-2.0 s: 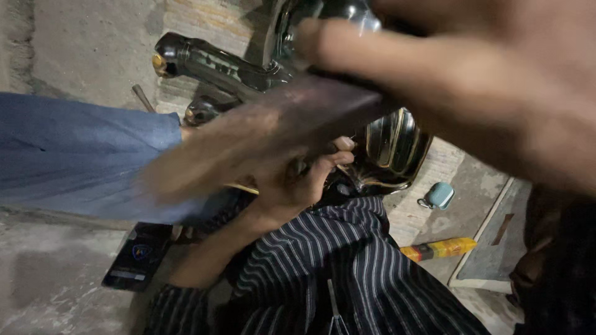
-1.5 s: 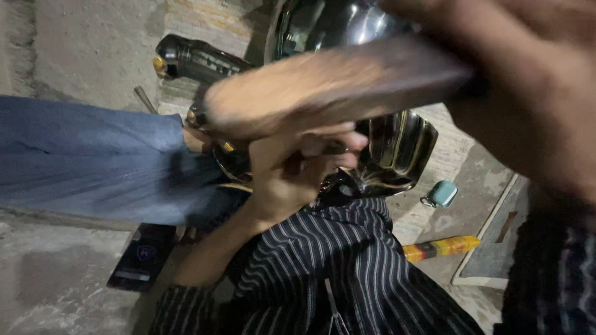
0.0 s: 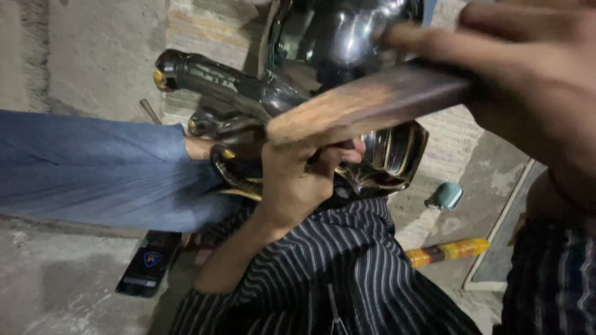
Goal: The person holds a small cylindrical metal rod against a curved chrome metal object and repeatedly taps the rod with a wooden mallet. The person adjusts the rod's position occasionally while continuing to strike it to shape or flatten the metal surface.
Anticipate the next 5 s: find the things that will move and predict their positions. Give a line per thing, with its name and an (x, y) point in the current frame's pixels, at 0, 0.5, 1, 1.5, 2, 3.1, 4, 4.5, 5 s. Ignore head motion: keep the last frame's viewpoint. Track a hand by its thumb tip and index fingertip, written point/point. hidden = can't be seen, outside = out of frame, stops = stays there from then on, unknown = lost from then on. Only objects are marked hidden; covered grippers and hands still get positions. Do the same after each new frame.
flat wooden mallet: (372, 102) (349, 120) (400, 97) (517, 38) (542, 21) outside outside (470, 19) (498, 31)
metal rod with red band: hidden hidden (317, 146) (266, 106) (395, 41) (373, 60) (378, 62) (409, 66) (419, 74)
left hand: (343, 141)/(356, 133) (330, 155)/(348, 138) (336, 146)/(337, 134) (301, 119)/(286, 102) (393, 75)/(407, 14) (389, 77)/(378, 48) (395, 81)/(383, 36) (400, 91)/(409, 37) (401, 99)/(425, 49)
right hand: (426, 82)/(406, 39) (414, 86)/(387, 39) (446, 102)/(443, 55) (456, 27)/(482, 18) (476, 17)/(505, 4) outside (441, 36)/outside (453, 54)/outside (465, 64)/(505, 8)

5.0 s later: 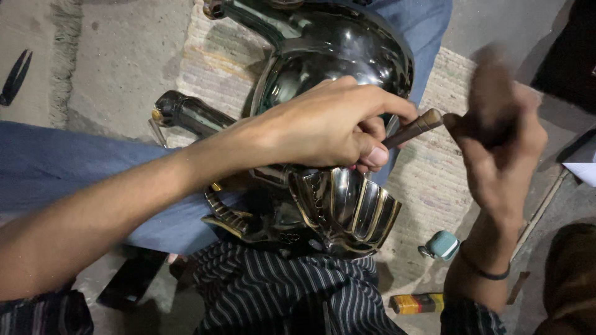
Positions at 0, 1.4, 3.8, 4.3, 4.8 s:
flat wooden mallet: (492, 98) (480, 66) (446, 82) (437, 82) (432, 84)
metal rod with red band: (405, 133) (377, 122) hidden hidden (377, 122)
left hand: (384, 156)/(414, 110) (365, 138)/(378, 89) (153, 99)/(178, 73) unknown
right hand: (459, 124)/(500, 78) (453, 100)/(468, 46) (409, 89)/(431, 53) (400, 82)/(423, 46) (393, 75)/(415, 40)

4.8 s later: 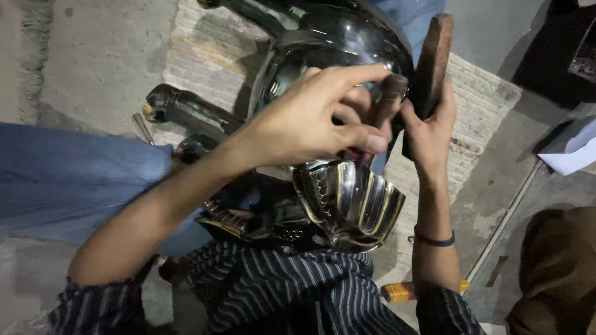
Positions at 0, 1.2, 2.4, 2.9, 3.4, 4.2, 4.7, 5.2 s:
flat wooden mallet: (428, 79) (501, 76) (460, 94) (514, 119) (508, 151) (508, 101) (431, 77) (427, 50)
metal rod with red band: (381, 116) (370, 111) (407, 122) (419, 135) (426, 162) (405, 134) (384, 127) (363, 122)
left hand: (393, 143)/(409, 91) (377, 138)/(377, 81) (405, 150)/(426, 86) (431, 168)/(479, 98) (420, 192)/(472, 162) (398, 152)/(428, 102) (373, 146)/(386, 109) (363, 143)/(359, 107)
right hand: (391, 70)/(413, 35) (479, 33)/(513, 1) (461, 121)/(472, 67) (467, 137)/(508, 96) (454, 153)/(502, 131) (456, 125)/(484, 93) (466, 101)/(454, 70) (448, 88)/(414, 33)

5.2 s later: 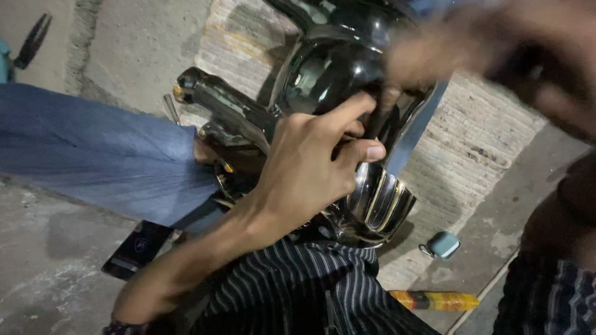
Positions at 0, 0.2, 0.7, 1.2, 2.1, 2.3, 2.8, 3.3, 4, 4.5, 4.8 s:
flat wooden mallet: (456, 51) (432, 58) (398, 12) (397, 95) (560, 43) (572, 25) (516, 52) (541, 62) (488, 112) (520, 147) (552, 180)
metal rod with red band: (380, 119) (374, 125) (332, 150) (353, 137) (390, 113) (391, 113) (401, 116) (412, 124) (427, 140) (436, 165) (440, 177)
left hand: (378, 140)/(378, 103) (378, 145)/(367, 113) (361, 157)/(345, 142) (346, 150)/(342, 128) (395, 142)/(398, 108) (393, 138)/(398, 106) (393, 143)/(405, 97) (391, 146)/(417, 108) (421, 159)/(460, 107) (432, 186)/(489, 143) (424, 200)/(481, 175)
right hand: (475, 93)/(444, 33) (464, 91)/(423, 29) (439, 71)/(415, 37) (456, 105)/(444, 37) (501, 59)/(547, 8) (484, 78)/(510, 21) (486, 100)/(473, 55) (489, 99)/(520, 52) (480, 138)/(495, 84) (482, 155)/(534, 127) (474, 176)/(534, 158)

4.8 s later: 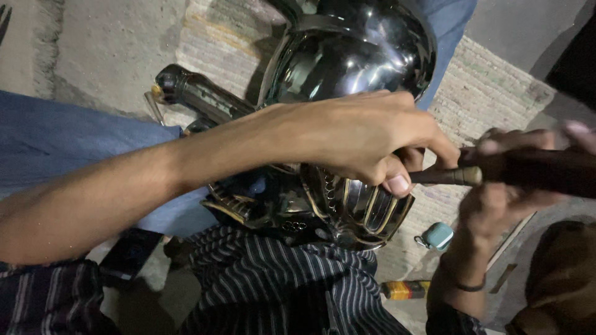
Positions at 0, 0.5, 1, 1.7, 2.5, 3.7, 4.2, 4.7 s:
flat wooden mallet: (549, 172) (488, 138) (485, 95) (550, 28) (361, 76) (543, 71) (540, 49) (535, 84)
metal rod with red band: (440, 176) (429, 160) (416, 136) (390, 134) (330, 161) (393, 120) (403, 123) (415, 137)
left hand: (424, 201)/(482, 172) (410, 178)/(455, 138) (395, 160)/(415, 127) (380, 153)/(383, 126) (360, 166)/(342, 156) (391, 150)/(394, 114) (385, 149)/(401, 110) (390, 158)/(418, 120)
right hand: (471, 169)/(531, 150) (460, 141)/(509, 111) (471, 125)/(473, 87) (472, 115)/(445, 44) (421, 93)/(342, 36) (537, 40)/outside (476, 82)/(502, 51) (478, 115)/(509, 58)

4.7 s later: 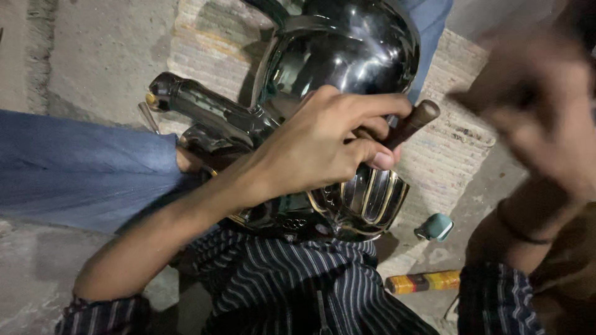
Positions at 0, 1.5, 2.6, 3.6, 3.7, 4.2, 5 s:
flat wooden mallet: (517, 70) (544, 135) (403, 52) (547, 92) (519, 101) (588, 76) (561, 133)
metal rod with red band: (406, 128) (424, 155) hidden (388, 126) (390, 122) (390, 119) (422, 145)
left hand: (384, 151)/(407, 112) (388, 165)/(438, 134) (365, 153)/(361, 128) (387, 152)/(407, 105) (383, 152)/(400, 105) (381, 146)/(398, 107) (395, 163)/(430, 126)
right hand: (465, 103)/(490, 46) (469, 131)/(527, 103) (463, 93)/(422, 34) (464, 129)/(508, 91) (451, 135)/(486, 104) (528, 104)/(539, 69) (498, 152)/(536, 108)

